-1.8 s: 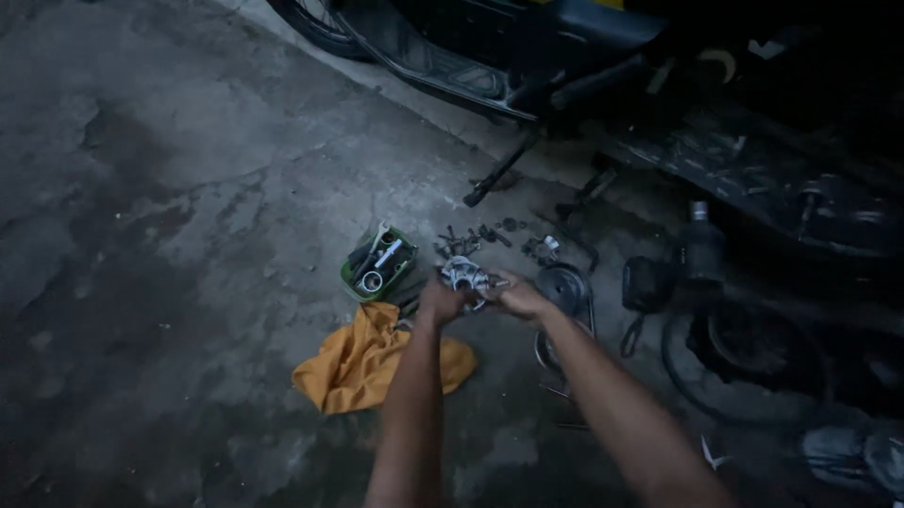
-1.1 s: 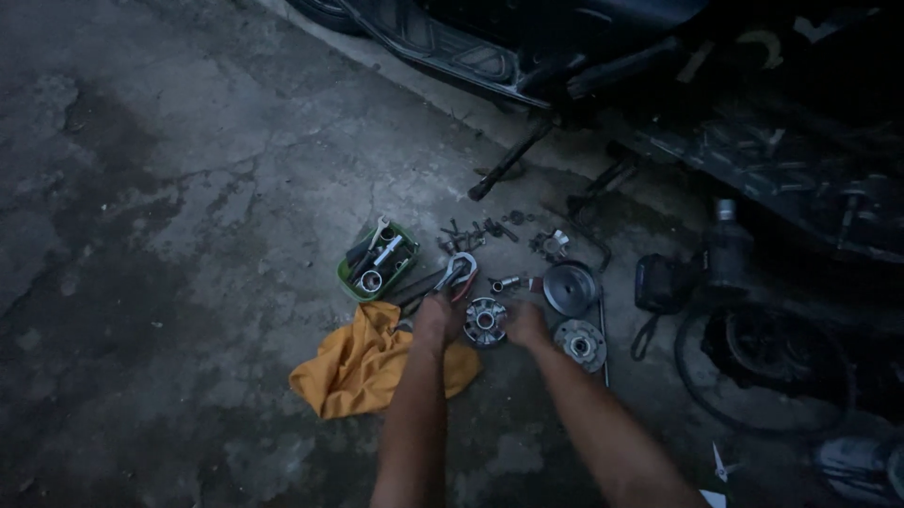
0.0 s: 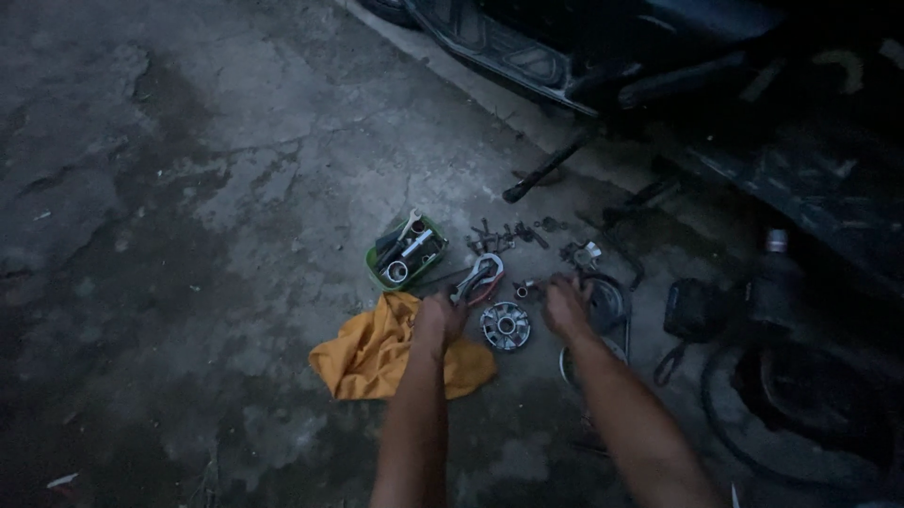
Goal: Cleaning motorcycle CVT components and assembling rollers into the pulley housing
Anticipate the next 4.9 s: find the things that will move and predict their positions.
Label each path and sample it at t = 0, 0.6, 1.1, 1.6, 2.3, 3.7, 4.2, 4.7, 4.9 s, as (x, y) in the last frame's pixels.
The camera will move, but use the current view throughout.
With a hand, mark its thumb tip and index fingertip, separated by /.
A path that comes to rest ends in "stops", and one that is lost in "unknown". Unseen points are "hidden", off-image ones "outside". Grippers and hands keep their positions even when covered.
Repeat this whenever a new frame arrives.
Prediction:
silver variator ramp plate: (582, 255) (582, 255) (582, 255) (582, 255) (582, 255) (567, 241) (502, 211) (482, 201) (471, 199)
left hand: (464, 299)/(455, 298) (465, 297)/(460, 304) (481, 282)/(471, 283) (496, 257)/(499, 254) (487, 253)/(487, 249) (473, 244)/(475, 242) (470, 194)/(469, 179) (446, 176)/(453, 155) (447, 180)/(454, 158)
right hand: (547, 299)/(550, 291) (547, 301)/(546, 286) (542, 292)/(546, 282) (510, 256)/(506, 251) (550, 256)/(547, 245) (568, 232)/(571, 235) (508, 205)/(513, 192) (486, 186)/(497, 166) (482, 183)/(492, 161)

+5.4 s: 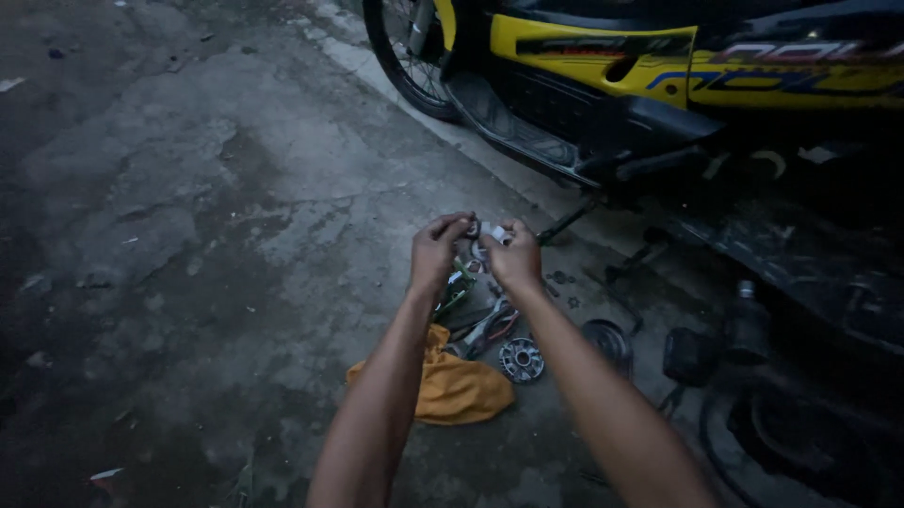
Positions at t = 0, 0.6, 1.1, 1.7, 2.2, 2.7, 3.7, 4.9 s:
silver variator ramp plate: (482, 244) (481, 248) (479, 253) (478, 258) (470, 261) (476, 271) (475, 293) (470, 293)
left hand: (463, 227)/(468, 217) (463, 220)/(468, 215) (459, 228)/(469, 222) (461, 241)/(472, 238) (455, 244)/(462, 245) (468, 250)/(465, 249) (461, 280)/(464, 279) (458, 278)/(454, 277)
right hand: (484, 239)/(498, 228) (483, 244)/(474, 215) (487, 232)/(480, 219) (493, 232)/(481, 229) (479, 248)/(472, 233) (482, 266)/(477, 249) (558, 343)/(558, 338) (558, 361)/(561, 363)

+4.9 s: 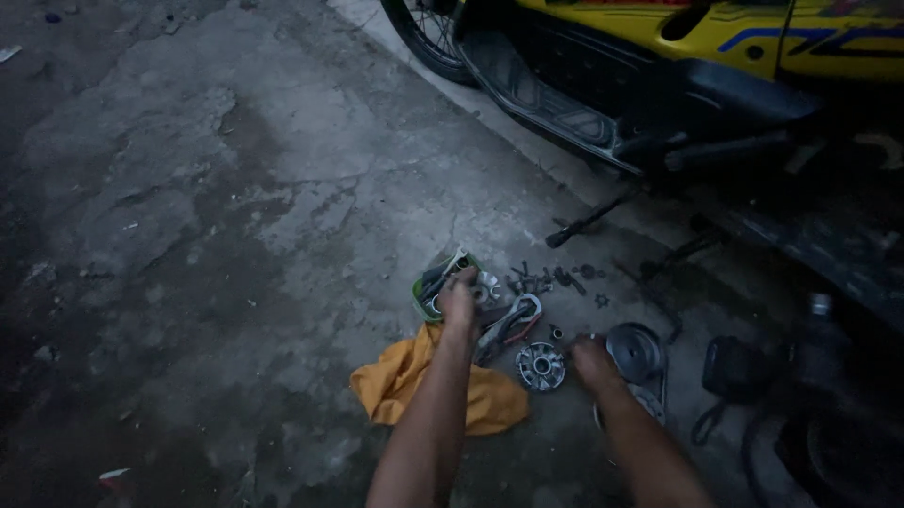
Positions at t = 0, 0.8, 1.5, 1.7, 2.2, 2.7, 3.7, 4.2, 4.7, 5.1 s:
silver variator ramp plate: (483, 291) (481, 288) (480, 297) (478, 298) (487, 297) (483, 294) (502, 308) (494, 306) (487, 309) (485, 315)
short metal socket: (575, 339) (575, 339) (575, 339) (570, 335) (581, 358) stops
left hand: (470, 272)/(466, 270) (472, 270)/(472, 272) (475, 277)/(479, 276) (464, 279)/(469, 275) (477, 278)/(478, 273) (469, 275)/(471, 273) (517, 297)/(513, 281) (500, 291)/(497, 281) (485, 280)/(486, 276) (482, 280)/(486, 281)
right hand: (578, 356)/(580, 358) (573, 328)/(570, 330) (590, 342)/(587, 337) (584, 350)/(582, 342) (595, 354)/(596, 348) (591, 358)/(593, 350) (527, 270)/(519, 277) (507, 277)/(509, 281) (509, 281)/(502, 266) (500, 287)/(496, 267)

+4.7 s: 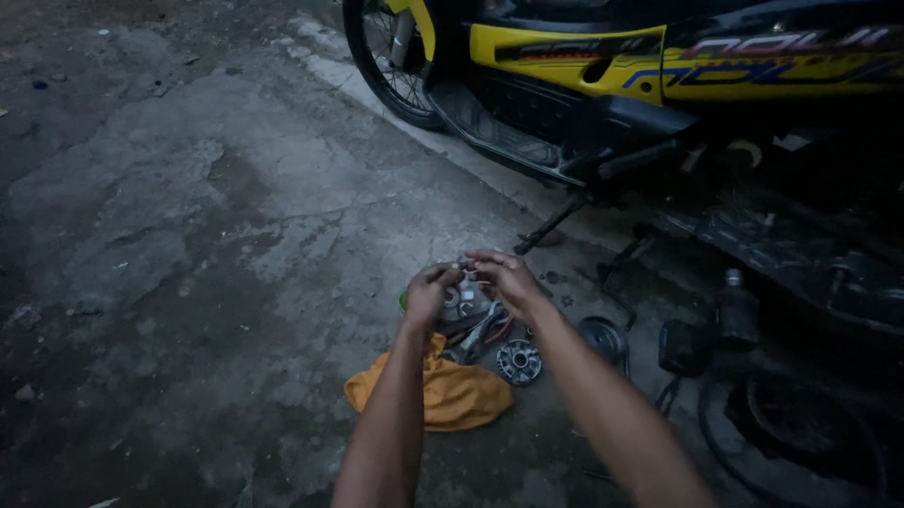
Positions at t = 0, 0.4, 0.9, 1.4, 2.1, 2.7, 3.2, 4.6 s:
silver variator ramp plate: (460, 294) (459, 297) (462, 301) (493, 308) (530, 379) hidden hidden hidden
scissors: hidden hidden hidden (748, 505) (748, 505) (748, 505) (748, 505) (717, 500)
left hand: (457, 269)/(458, 268) (454, 265)/(458, 269) (463, 264)/(465, 271) (490, 299)/(496, 297) (511, 362)/(509, 360) (549, 334)/(551, 325) (658, 411)/(650, 404) (701, 471)/(686, 469)
right hand: (478, 267)/(470, 255) (470, 271)/(466, 255) (479, 271)/(474, 264) (513, 298)/(512, 292) (562, 386)/(559, 384) (602, 372)/(596, 369) outside/(736, 497) (686, 503)/(696, 506)

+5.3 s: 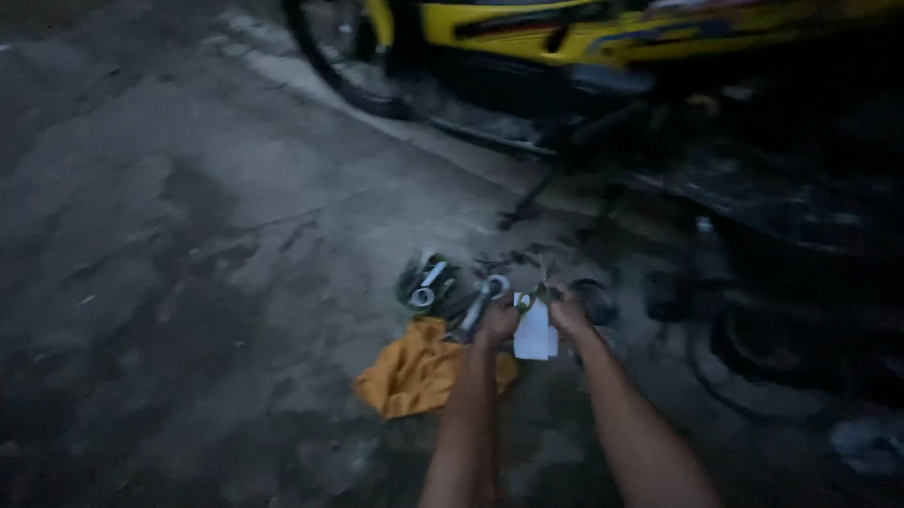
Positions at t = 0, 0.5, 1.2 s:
scissors: (541, 282) (457, 273) (386, 247)
white sheet of paper: (533, 329) (437, 312) (347, 270)
left hand: (523, 306)/(520, 307) (437, 296)/(431, 283) (367, 275)/(362, 298)
right hand: (541, 290)/(547, 284) (467, 288)/(466, 284) (384, 266)/(389, 262)

